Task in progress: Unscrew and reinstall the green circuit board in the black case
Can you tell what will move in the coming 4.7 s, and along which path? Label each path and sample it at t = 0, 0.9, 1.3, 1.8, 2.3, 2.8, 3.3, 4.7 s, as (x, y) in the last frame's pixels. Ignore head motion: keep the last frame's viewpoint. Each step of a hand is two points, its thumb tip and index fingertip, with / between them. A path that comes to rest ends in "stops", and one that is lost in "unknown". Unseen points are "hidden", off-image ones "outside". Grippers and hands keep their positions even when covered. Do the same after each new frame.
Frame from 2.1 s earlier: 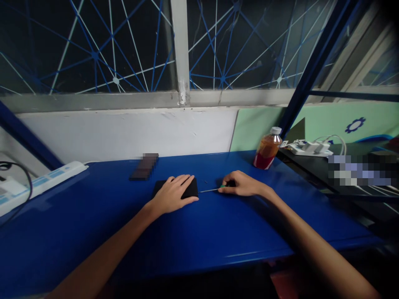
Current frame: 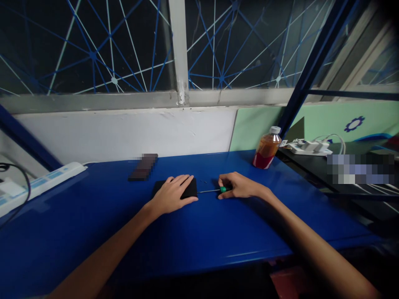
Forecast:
green and black screwdriver: (222, 189) (221, 188) (222, 189) (222, 188) (222, 188) (223, 187) (221, 187) (225, 173)
left hand: (196, 199)/(195, 176) (196, 199)/(195, 176) (196, 199)/(195, 176) (197, 199)/(195, 176) (196, 199)/(195, 176) (196, 196)/(198, 179) (196, 190)/(199, 190) (187, 201)/(189, 177)
right hand: (219, 199)/(223, 190) (218, 190)/(223, 193) (219, 199)/(225, 190) (218, 192)/(225, 192) (219, 197)/(225, 190) (220, 195)/(227, 189) (218, 195)/(224, 189) (226, 178)/(224, 172)

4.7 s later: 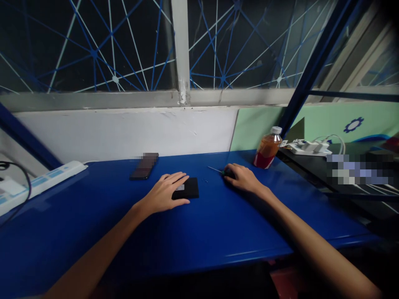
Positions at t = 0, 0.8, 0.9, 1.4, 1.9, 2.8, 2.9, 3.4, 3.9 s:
black case base with green circuit board: (180, 189) (180, 188) (180, 188) (182, 188) (189, 185) stops
left hand: (189, 200)/(190, 177) (190, 196)/(191, 178) (190, 196)/(191, 178) (187, 195)/(183, 179) (190, 193)/(186, 180) (190, 198)/(187, 182) (188, 198)/(186, 181) (184, 197)/(184, 181) (180, 193)/(181, 180)
right hand: (227, 177)/(225, 172) (224, 177)/(225, 171) (224, 176)/(226, 171) (220, 174)/(224, 164) (196, 195)/(192, 178) (199, 197)/(193, 180) (199, 197)/(193, 180) (199, 196)/(193, 180) (202, 193)/(196, 178)

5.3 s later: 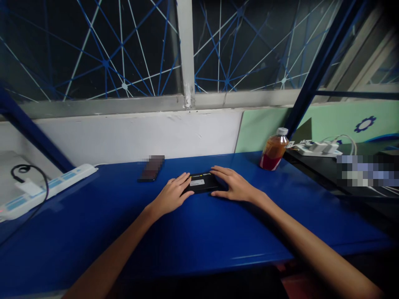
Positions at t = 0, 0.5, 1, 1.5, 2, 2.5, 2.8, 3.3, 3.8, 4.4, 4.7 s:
black case base with green circuit board: (202, 184) (202, 184) (202, 185) (202, 185) (202, 186) (202, 186) (202, 189) (203, 191) (203, 193) (203, 197) (203, 198)
left hand: (192, 192)/(193, 179) (197, 198)/(193, 182) (198, 198)/(192, 184) (197, 198)/(194, 180) (198, 198)/(193, 182) (197, 200)/(193, 180) (197, 199)/(193, 182) (199, 203)/(192, 185) (199, 206)/(192, 186) (199, 213)/(191, 190) (195, 215)/(193, 190)
right hand: (214, 195)/(210, 172) (212, 199)/(207, 178) (212, 201)/(208, 179) (211, 201)/(208, 175) (211, 201)/(208, 177) (211, 201)/(208, 177) (212, 201)/(209, 179) (212, 204)/(211, 183) (214, 206)/(212, 184) (216, 212)/(212, 187) (217, 213)/(212, 187)

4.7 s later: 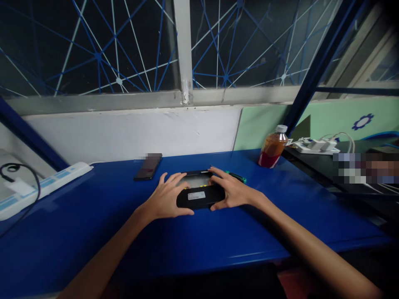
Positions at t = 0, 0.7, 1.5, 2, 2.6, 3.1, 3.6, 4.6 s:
green and black screwdriver: (232, 174) (232, 174) (232, 174) (232, 174) (232, 174) (232, 174) (229, 173) (231, 157)
black case base with green circuit board: (200, 197) (198, 192) (198, 183) (197, 187) (198, 199) (197, 201) (196, 198) (198, 196)
left hand: (193, 213)/(190, 189) (186, 199)/(187, 194) (181, 184)/(184, 179) (180, 182)/(183, 180) (181, 188)/(182, 191) (182, 190)/(183, 192) (181, 187)/(182, 190) (181, 186)/(183, 189)
right hand: (215, 211)/(209, 186) (213, 199)/(211, 188) (214, 185)/(212, 177) (216, 181)/(212, 175) (215, 186)/(214, 188) (215, 182)/(214, 182) (229, 178)/(234, 172) (233, 150)/(238, 154)

